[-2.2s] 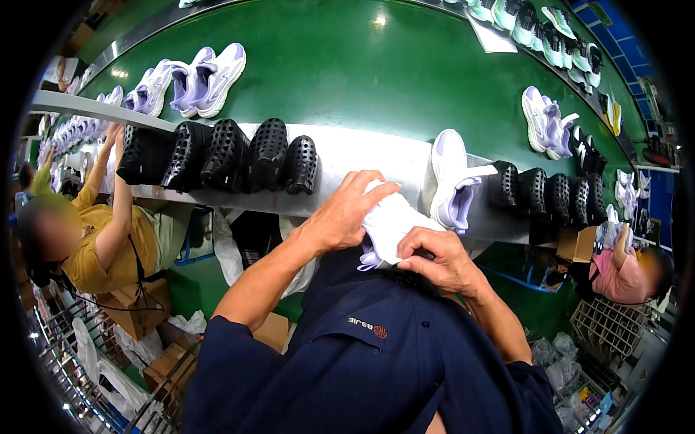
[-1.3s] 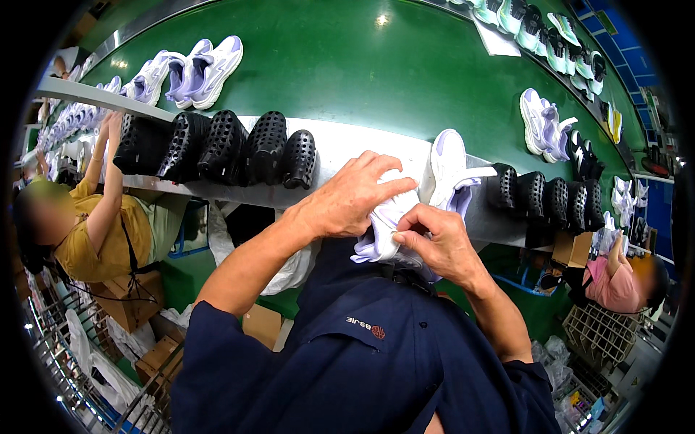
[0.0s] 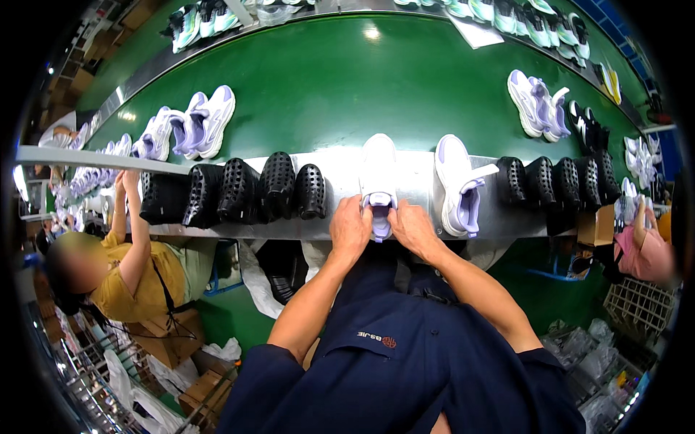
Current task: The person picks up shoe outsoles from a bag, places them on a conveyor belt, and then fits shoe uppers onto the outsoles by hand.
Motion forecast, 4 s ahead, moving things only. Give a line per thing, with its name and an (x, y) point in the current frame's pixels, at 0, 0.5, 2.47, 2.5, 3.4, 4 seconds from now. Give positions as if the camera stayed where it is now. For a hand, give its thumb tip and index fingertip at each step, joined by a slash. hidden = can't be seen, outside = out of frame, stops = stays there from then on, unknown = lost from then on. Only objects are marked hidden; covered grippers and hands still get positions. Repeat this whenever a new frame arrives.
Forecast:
white and lavender sneaker: (457, 184) (457, 184) (440, 178) (438, 177) (437, 191) (430, 186)
left hand: (367, 208)/(355, 194) (365, 203)/(365, 196) (430, 196)/(416, 200) (427, 195)/(414, 200) (424, 199)/(420, 204) (425, 204)/(419, 204)
right hand: (390, 213)/(402, 212) (381, 207)/(390, 212) (426, 211)/(426, 216) (430, 211)/(429, 216) (441, 191)/(443, 202) (433, 204)/(434, 210)

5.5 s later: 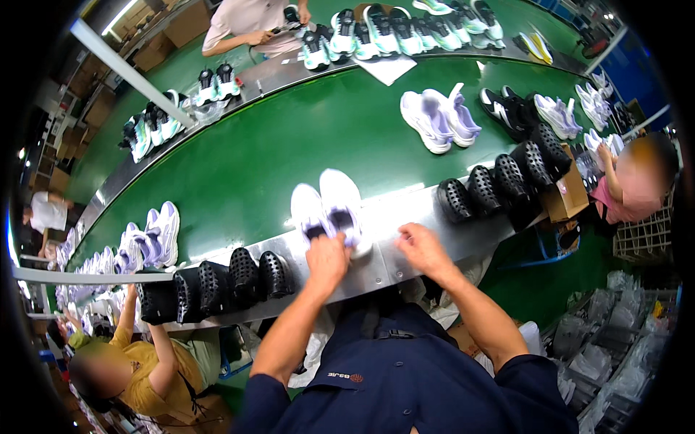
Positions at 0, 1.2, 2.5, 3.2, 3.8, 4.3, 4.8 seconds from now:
white and lavender sneaker: (311, 217) (257, 199) stops
white and lavender sneaker: (343, 209) (287, 185) stops
white and lavender sneaker: (426, 122) (392, 135) (340, 237) (340, 237) (357, 226) (342, 230) (342, 230)
white and lavender sneaker: (456, 117) (429, 135) (377, 227) (399, 215) (396, 221) (390, 227) (396, 223)
black perforated shoe insert: hidden hidden (416, 252) (405, 225) hidden hidden hidden
black perforated shoe insert: (214, 285) (214, 285) (214, 285) (214, 285) (214, 285) (210, 286) (369, 262)
left hand: (349, 251)/(340, 240) (369, 269)/(362, 247) (381, 218)/(374, 209) (399, 234)/(383, 205) (377, 256)/(366, 247) (213, 301)/(195, 304) (356, 269)/(334, 249)
right hand: (396, 242)/(400, 232) (405, 157)/(410, 148) (432, 256)/(447, 259) (409, 235)/(421, 227) (403, 235)/(415, 228) (400, 260)/(406, 257) (369, 272)/(364, 271)

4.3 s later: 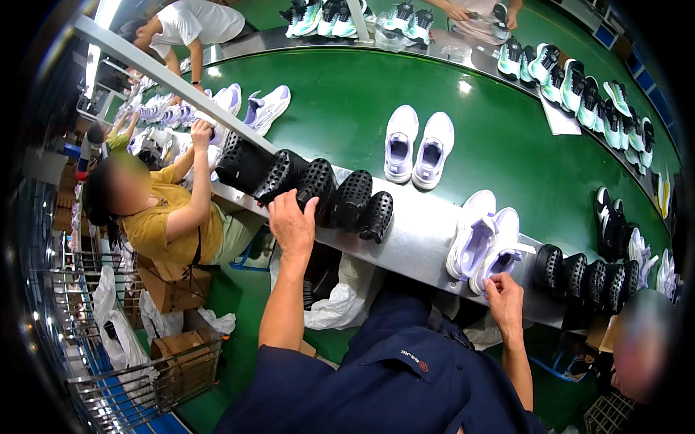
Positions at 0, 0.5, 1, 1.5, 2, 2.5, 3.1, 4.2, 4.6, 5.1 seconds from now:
white and lavender sneaker: (471, 233) (471, 233) (480, 221) (471, 228) (472, 229) (472, 234) (470, 220) (458, 153) stops
white and lavender sneaker: (497, 250) (506, 250) (506, 250) (506, 250) (506, 250) (506, 250) (494, 239) (486, 162) stops
black sneaker with white trim: (605, 220) (605, 220) (605, 220) (605, 220) (605, 220) (605, 220) (605, 220) (605, 220) (587, 212) (557, 167)
black sneaker with white trim: (620, 229) (620, 229) (620, 229) (620, 229) (620, 229) (620, 229) (620, 229) (620, 229) (608, 213) (577, 179)
black perforated shoe insert: (314, 183) (469, 265) (463, 276) (465, 250) (467, 243) (465, 239) (453, 225) hidden hidden hidden
left hand: (312, 199)/(291, 189) (468, 264)/(461, 235) (470, 240)/(464, 216) (468, 236)/(468, 229) (476, 231)/(475, 227) (461, 256)/(451, 227) (462, 284)/(474, 260) (480, 272)/(490, 252) (478, 279)/(487, 259) (483, 278)/(491, 259)
right hand: (488, 281)/(491, 282) (470, 273)/(463, 270) (466, 293)/(481, 298) (466, 261)/(477, 250) (469, 252)/(477, 243) (506, 272)/(514, 271) (480, 304)/(483, 301) (580, 223)/(583, 226) (604, 232)/(608, 236) (567, 184)/(571, 188)

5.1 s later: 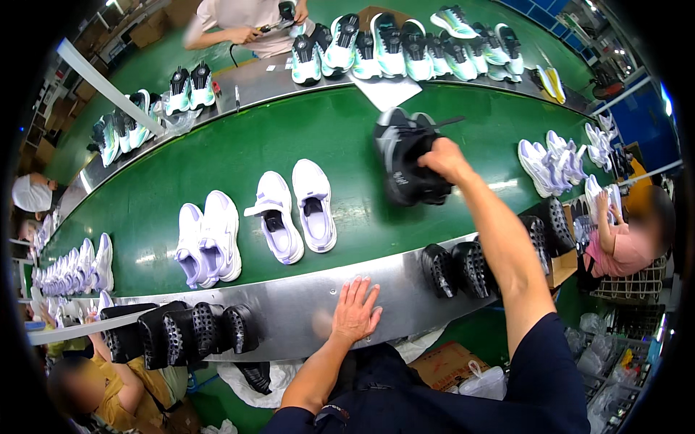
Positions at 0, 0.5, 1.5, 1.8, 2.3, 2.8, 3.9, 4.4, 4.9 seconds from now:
black sneaker with white trim: (399, 157) (356, 300) (334, 320) stops
black sneaker with white trim: (430, 157) (396, 288) (374, 328) (388, 329) (387, 328) (383, 304) (389, 296) stops
black perforated shoe insert: hidden (537, 246) (537, 246) (537, 246) (537, 246) (537, 246) (536, 240) (415, 334) (393, 307)
left hand: (380, 311)/(377, 289) (300, 303)/(294, 292) (370, 279)/(357, 283) (385, 298)/(368, 291) (376, 283)/(363, 288) (373, 281)/(363, 288) (380, 289)/(371, 287) (383, 286)/(376, 284) (393, 294)/(385, 275)
right hand: (423, 163)/(432, 162) (386, 307)/(395, 302) (379, 297)/(387, 292) (394, 288)/(400, 290) (394, 292)/(401, 293) (492, 290)/(492, 287) (532, 256)/(552, 253) (427, 340)/(440, 341) (398, 320)/(412, 302)

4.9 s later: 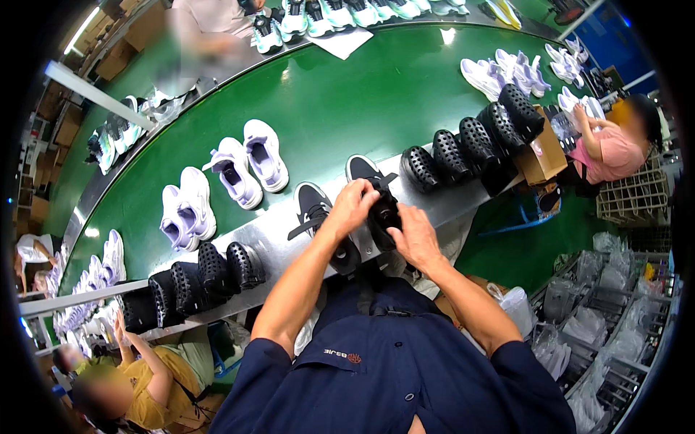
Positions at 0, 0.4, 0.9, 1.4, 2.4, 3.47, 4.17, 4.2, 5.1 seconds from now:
black sneaker with white trim: (323, 225) (323, 225) (334, 209) (333, 213) (333, 213) (319, 217) (322, 216) (321, 215) (315, 225)
black sneaker with white trim: (376, 201) (375, 195) (370, 201) (355, 210) (340, 218) stops
black perforated shoe insert: (164, 297) (164, 297) (164, 297) (162, 302) (349, 269) (338, 240) hidden hidden hidden
left hand: (382, 199)/(371, 185) (384, 211)/(360, 183) (340, 238)/(322, 224) (169, 317)/(153, 322) (334, 243)/(325, 232) (330, 234)/(317, 210) (320, 225)/(321, 214) (320, 226)/(320, 216) (307, 264)/(288, 233)
right hand: (393, 227)/(403, 206) (395, 208)/(399, 203) (380, 216)/(393, 208) (360, 246)/(372, 246) (355, 293)/(379, 271) (344, 232)/(349, 219) (338, 238)/(350, 229) (339, 237)/(350, 229) (342, 258)/(347, 243)

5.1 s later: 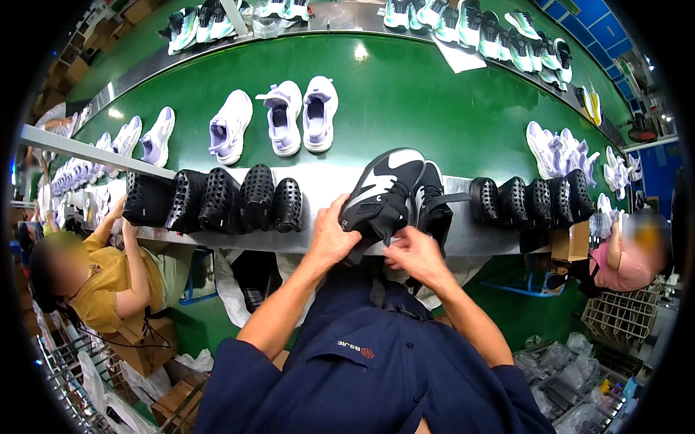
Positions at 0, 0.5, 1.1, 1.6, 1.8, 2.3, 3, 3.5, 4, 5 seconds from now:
black sneaker with white trim: (380, 201) (396, 238) (384, 256) (374, 250) (361, 208) (349, 197) stops
black sneaker with white trim: (432, 206) (432, 206) (432, 206) (432, 206) (432, 206) (432, 206) (437, 212) (438, 216) (443, 227) (438, 220)
left hand: (354, 234)/(347, 197) (350, 247)/(383, 209) (348, 251)/(397, 213) (341, 252)/(362, 204) (338, 237)/(329, 209) (338, 214)/(339, 205) (416, 235)/(404, 227) (405, 229)/(388, 227) (401, 223)/(393, 232) (404, 233)/(399, 224)
right hand: (393, 243)/(401, 231) (415, 263)/(416, 257) (394, 258)/(396, 252) (395, 232)/(406, 229) (443, 226)/(445, 227) (354, 226)/(363, 227) (407, 231)/(412, 235) (389, 233)/(397, 237) (421, 195)/(420, 206) (419, 242)/(428, 236)

